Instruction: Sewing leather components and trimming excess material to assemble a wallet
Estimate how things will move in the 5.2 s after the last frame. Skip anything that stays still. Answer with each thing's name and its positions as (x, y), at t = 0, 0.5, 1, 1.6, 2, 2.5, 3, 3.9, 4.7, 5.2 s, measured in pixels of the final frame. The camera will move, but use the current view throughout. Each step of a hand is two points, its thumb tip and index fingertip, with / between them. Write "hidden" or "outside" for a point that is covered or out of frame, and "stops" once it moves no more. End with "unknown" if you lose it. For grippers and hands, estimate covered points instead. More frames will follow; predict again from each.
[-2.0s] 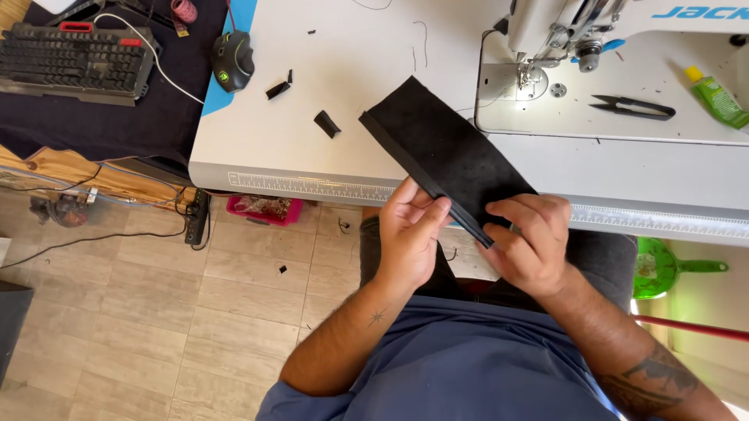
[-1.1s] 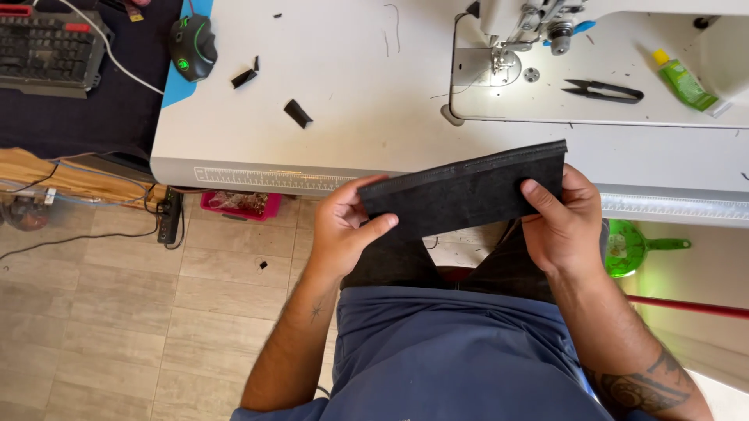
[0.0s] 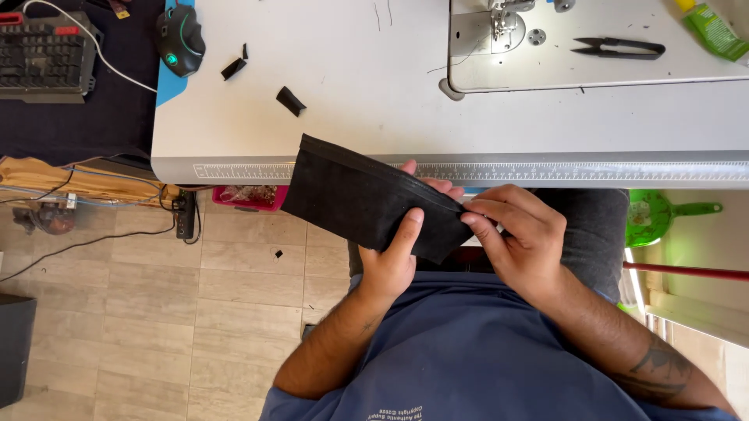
black leather wallet panel: (374, 201) (382, 191) (416, 201) (410, 207) (438, 211) (437, 225) (434, 209) (430, 231) (400, 216) (395, 212)
left hand: (421, 215)/(411, 164) (433, 215)/(393, 178) (461, 232)/(442, 188) (440, 227)/(431, 193) (461, 237)/(446, 193) (447, 209)/(436, 163) (444, 205)/(444, 187) (453, 245)/(454, 206) (435, 231)/(411, 172) (422, 224)/(394, 169)
right hand: (460, 213)/(465, 204) (466, 210)/(461, 216) (465, 203)/(462, 194) (456, 199)/(454, 200) (453, 195)/(455, 180) (457, 199)/(454, 201) (455, 199)/(458, 185) (445, 170)/(437, 180) (456, 229)/(452, 240) (519, 163)/(520, 155)

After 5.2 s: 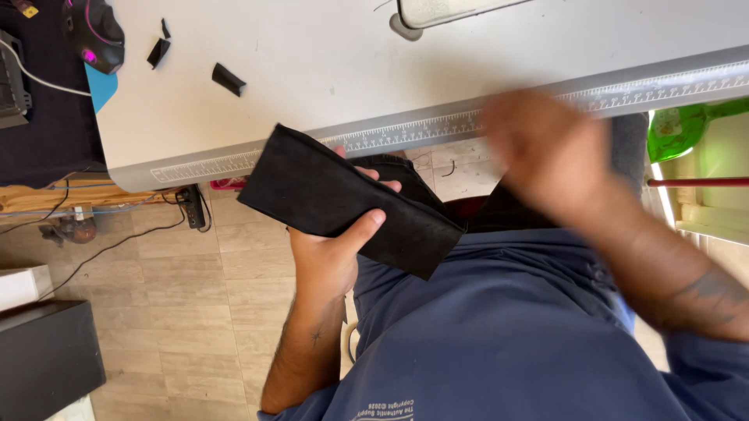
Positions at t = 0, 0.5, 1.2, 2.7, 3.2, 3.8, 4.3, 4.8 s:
black leather wallet panel: (349, 201) (326, 211) (314, 231) (304, 243) (361, 214) (355, 203) (354, 201) (345, 216)
black thread snips: hidden hidden (486, 220) (472, 220) (466, 201) (460, 196) (473, 191) (477, 193)
left hand: (382, 210)/(340, 150) (357, 216)/(306, 153) (364, 240)/(290, 179) (362, 262)/(279, 189) (414, 224)/(358, 162) (422, 206)/(369, 155) (418, 205)/(366, 152) (420, 221)/(361, 165)
right hand: (493, 111)/(493, 101) (592, 4)/(615, 12) (485, 230)/(471, 212) (474, 238)/(463, 218) (475, 205)/(462, 208) (467, 201)/(452, 221) (466, 204)/(453, 205) (467, 216)/(462, 204)

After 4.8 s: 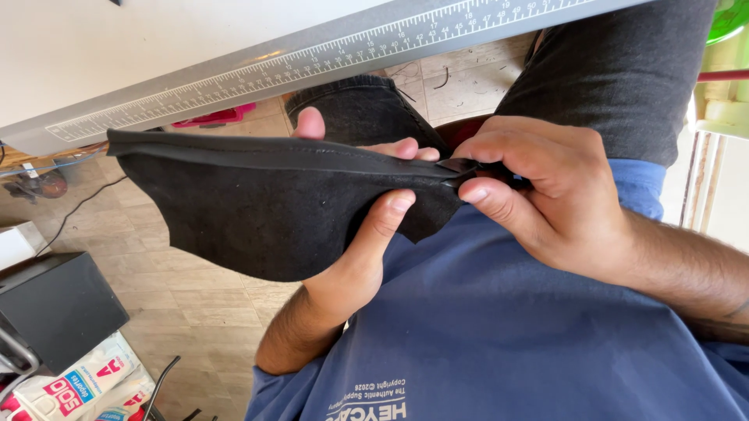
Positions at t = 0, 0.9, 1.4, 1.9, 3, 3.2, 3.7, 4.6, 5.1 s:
black leather wallet panel: (287, 201) (288, 208) (295, 198) (295, 210) (272, 203) (264, 224) (267, 248) (252, 264) (257, 294)
black thread snips: (486, 173) (478, 170) (479, 164) (477, 183) (471, 182) (472, 199) (470, 216) (449, 214) (452, 223)
left hand: (398, 195)/(301, 117) (415, 199)/(333, 118) (418, 197)/(382, 127) (414, 211)/(382, 156) (397, 202)/(278, 139) (387, 222)/(275, 168) (388, 235)/(282, 199) (393, 238)/(301, 216) (377, 250)/(336, 244)
right hand: (467, 191)/(458, 166) (466, 191)/(462, 161) (465, 186)/(465, 150) (466, 208)/(465, 165) (459, 213)/(463, 152) (458, 229)/(472, 165) (458, 249)/(477, 173) (435, 240)/(463, 170) (436, 255)/(458, 174)

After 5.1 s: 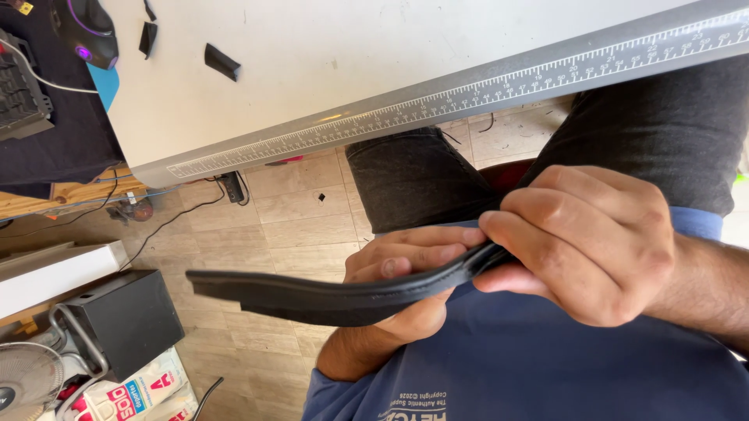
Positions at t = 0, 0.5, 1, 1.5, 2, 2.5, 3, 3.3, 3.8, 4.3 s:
black leather wallet panel: (339, 301) (389, 188) (387, 182) (409, 157) (400, 51) (374, 49) (368, 16) (371, 43) (352, 43) (349, 55)
black thread snips: (489, 256) (526, 209) (503, 190) (523, 176) (547, 115) (542, 145) (543, 165) (567, 161) (517, 69) (502, 69)
left hand: (428, 275)/(399, 266) (410, 253)/(436, 161) (457, 188)/(447, 168) (382, 190)/(297, 112) outside/(321, 6) (365, 2)/(350, 2) (385, 61)/(391, 43) (401, 93)/(399, 65) (424, 57)/(427, 85) (428, 59)/(434, 57)
right hand: (475, 281)/(495, 218) (517, 223)/(501, 195) (511, 188)/(486, 210) (533, 180)/(512, 170) (540, 114)/(532, 109) (532, 143)/(527, 136) (530, 168)/(526, 153) (552, 169)/(556, 137) (490, 85)/(524, 47) (485, 78)/(520, 51)

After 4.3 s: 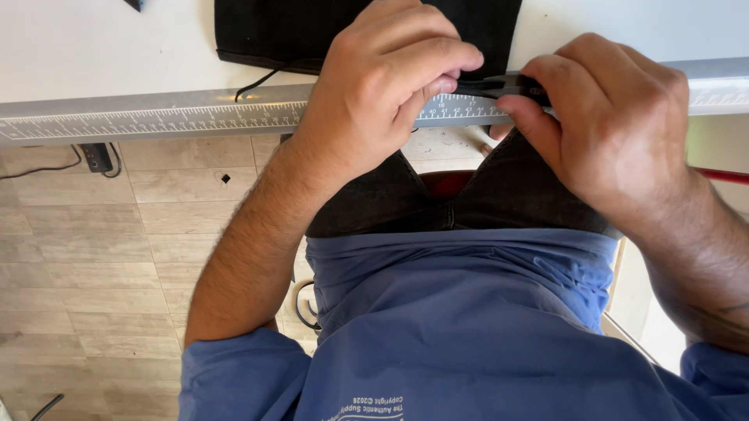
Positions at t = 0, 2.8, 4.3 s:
black leather wallet panel: (357, 26) hidden (493, 219)
black thread snips: (515, 88) (529, 99) (626, 242)
right hand: (497, 94)/(535, 72) (495, 108)/(559, 93) (602, 260)/(645, 224)

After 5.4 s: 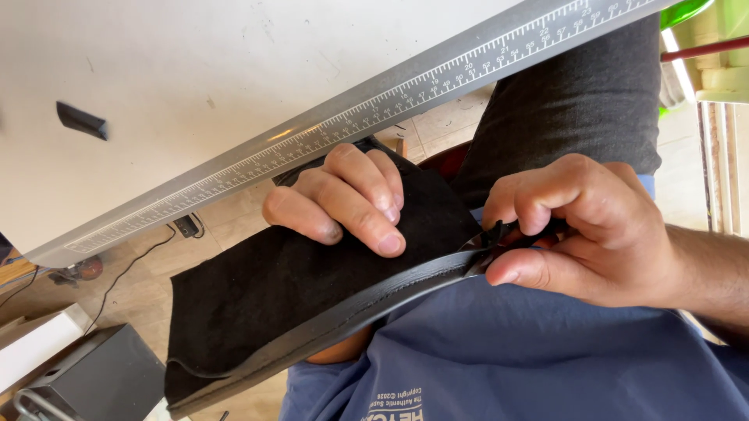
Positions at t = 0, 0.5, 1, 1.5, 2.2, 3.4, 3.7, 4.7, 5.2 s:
black leather wallet panel: (314, 287) (314, 292) (318, 300) (311, 295) (310, 317) (340, 303) (335, 258) (369, 247) (358, 237)
black thread snips: (515, 239) (514, 244) (496, 260) (485, 266) (490, 268) (554, 200) (497, 236) (485, 196) (551, 202)
left hand: (306, 234)/(329, 244) (306, 239)/(329, 247) (310, 230)/(335, 237) (332, 130)/(345, 139) (311, 166)/(337, 178) (311, 297)/(335, 312) (350, 324)/(375, 308) (371, 261)/(356, 165) (347, 223)/(329, 177)
right hand: (497, 279)/(535, 224) (500, 282)/(556, 235) (489, 297)/(530, 237) (482, 303)/(523, 248) (490, 305)/(537, 255) (569, 241)/(542, 168) (451, 294)/(461, 219) (450, 218)/(452, 204) (517, 230)/(516, 188)

